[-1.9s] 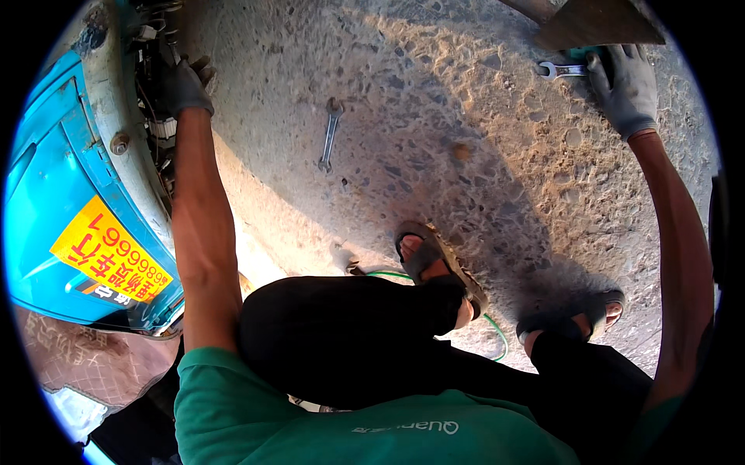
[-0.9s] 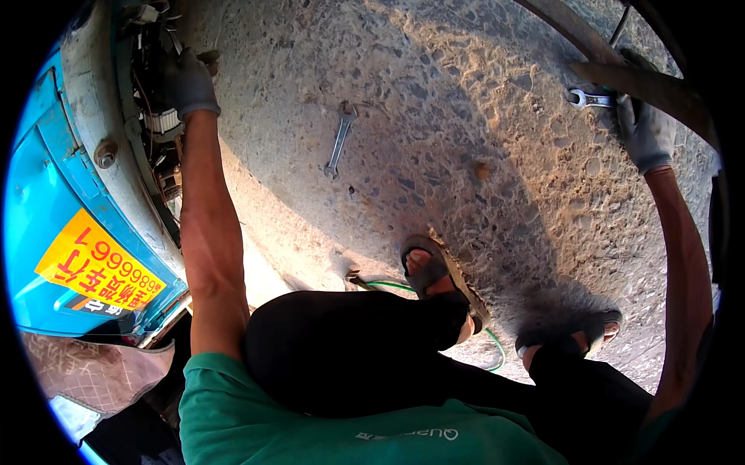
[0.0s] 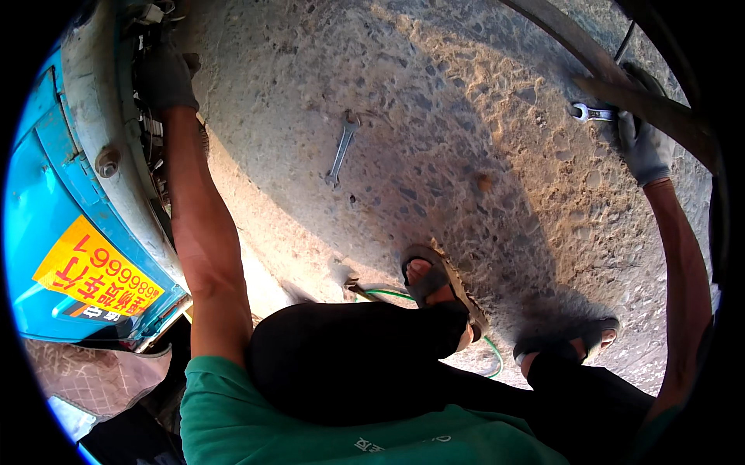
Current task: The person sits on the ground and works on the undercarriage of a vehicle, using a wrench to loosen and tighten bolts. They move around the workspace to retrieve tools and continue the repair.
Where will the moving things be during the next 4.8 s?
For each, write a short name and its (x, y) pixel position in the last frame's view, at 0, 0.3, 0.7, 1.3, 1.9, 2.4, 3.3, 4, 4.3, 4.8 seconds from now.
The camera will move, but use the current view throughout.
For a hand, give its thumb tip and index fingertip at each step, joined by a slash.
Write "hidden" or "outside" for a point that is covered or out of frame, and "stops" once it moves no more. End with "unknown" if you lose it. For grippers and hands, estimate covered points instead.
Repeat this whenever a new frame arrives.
small open-end wrench: (181, 43) (182, 43) (198, 39) (307, 126) (308, 122) (320, 117) stops
large shiny open-end wrench: (604, 115) (604, 115) (604, 115) (604, 115) (604, 115) (602, 122) (524, 176) (287, 74) (172, 52) (159, 52)
left hand: (173, 38)/(184, 53) (199, 39)/(202, 39) (228, 39)/(228, 37) (316, 146)/(317, 140) (318, 139)/(315, 133) (356, 138)/(360, 125) (452, 177)/(470, 145) (266, 110)/(273, 84) (173, 75)/(175, 60) (153, 71)/(164, 68)
right hand: (621, 107)/(627, 91) (620, 107)/(627, 91) (620, 108)/(626, 93) (620, 106)/(625, 87) (621, 128)/(619, 97) (605, 125)/(605, 108) (541, 177)/(542, 167) (637, 84)/(648, 65) (632, 86)/(644, 80) (631, 86)/(646, 71)

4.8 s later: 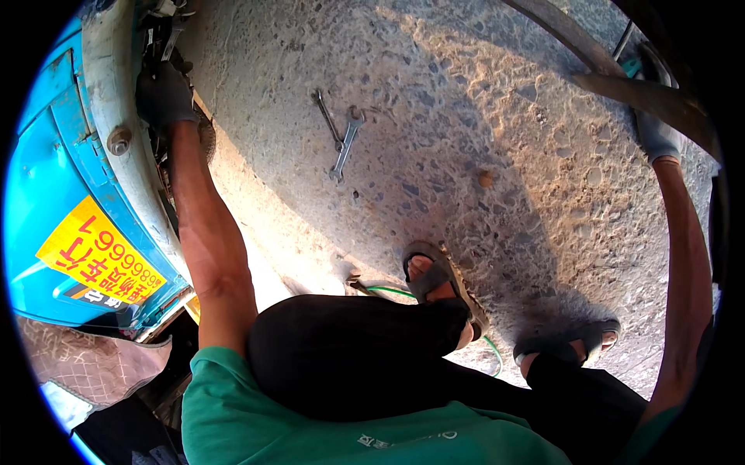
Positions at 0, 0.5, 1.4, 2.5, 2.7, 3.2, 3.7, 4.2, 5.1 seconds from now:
small open-end wrench: (328, 117) (328, 117) (328, 117) (328, 117) (329, 112) (295, 87) (187, 48) (178, 40) (173, 40)
large shiny open-end wrench: (170, 44) (175, 36) (210, 30) (356, 64) stops
left hand: (163, 62)/(174, 60) (167, 47)/(180, 45) (235, 32)/(232, 27) (328, 128)/(324, 130) (343, 128)/(334, 131) (294, 105)/(304, 104) (189, 59)/(185, 51) (176, 52)/(184, 49) (160, 43)/(177, 38)

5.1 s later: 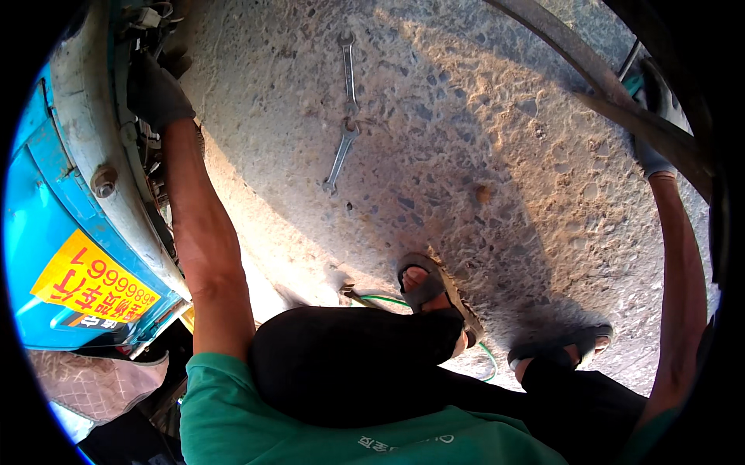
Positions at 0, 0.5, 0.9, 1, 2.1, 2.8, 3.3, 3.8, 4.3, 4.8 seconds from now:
small open-end wrench: (158, 49) (185, 39) (203, 34) (209, 42) (190, 59) hidden hidden (205, 34) (213, 31) (206, 44)
left hand: (145, 53)/(163, 46) (180, 38)/(181, 29) (223, 29)/(233, 30) (238, 22)/(252, 27) (204, 62)/(208, 54) (163, 48)/(170, 45) (168, 44)/(178, 42) (229, 21)/(243, 25) (222, 25)/(242, 29) (230, 48)/(241, 48)

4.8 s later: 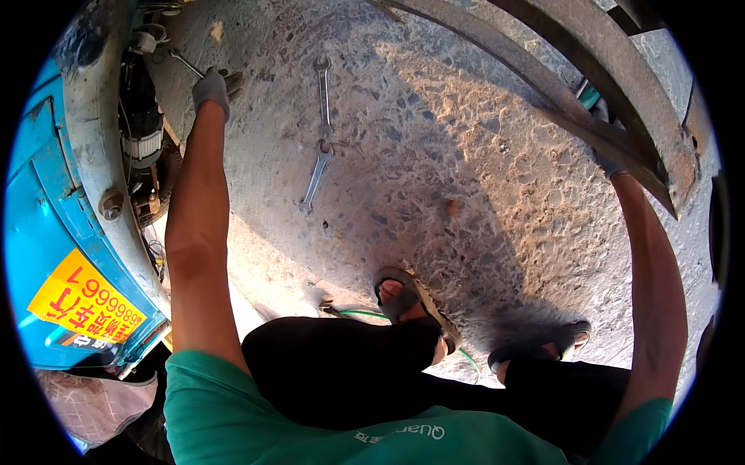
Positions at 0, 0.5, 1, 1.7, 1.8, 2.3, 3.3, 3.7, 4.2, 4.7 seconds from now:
small open-end wrench: (189, 64) (158, 62) (143, 70) (163, 63) (158, 65) (156, 64) (148, 63) (147, 64) hidden hidden
left hand: (211, 69)/(222, 69) (158, 73)/(161, 65) (136, 75)/(145, 72) (166, 68)/(170, 64) (165, 68)/(168, 66) (164, 69)/(176, 68) (138, 70)/(153, 75) (136, 66)/(148, 68) (141, 54)/(153, 50) (170, 57)/(179, 57)
right hand: (591, 98)/(602, 72) (595, 106)/(605, 83) (595, 105)/(603, 83) (594, 106)/(602, 85) (594, 106)/(602, 85) (594, 111)/(602, 92) (592, 115)/(601, 98) (592, 114)/(602, 96) (591, 109)/(603, 89) (584, 94)/(596, 63)

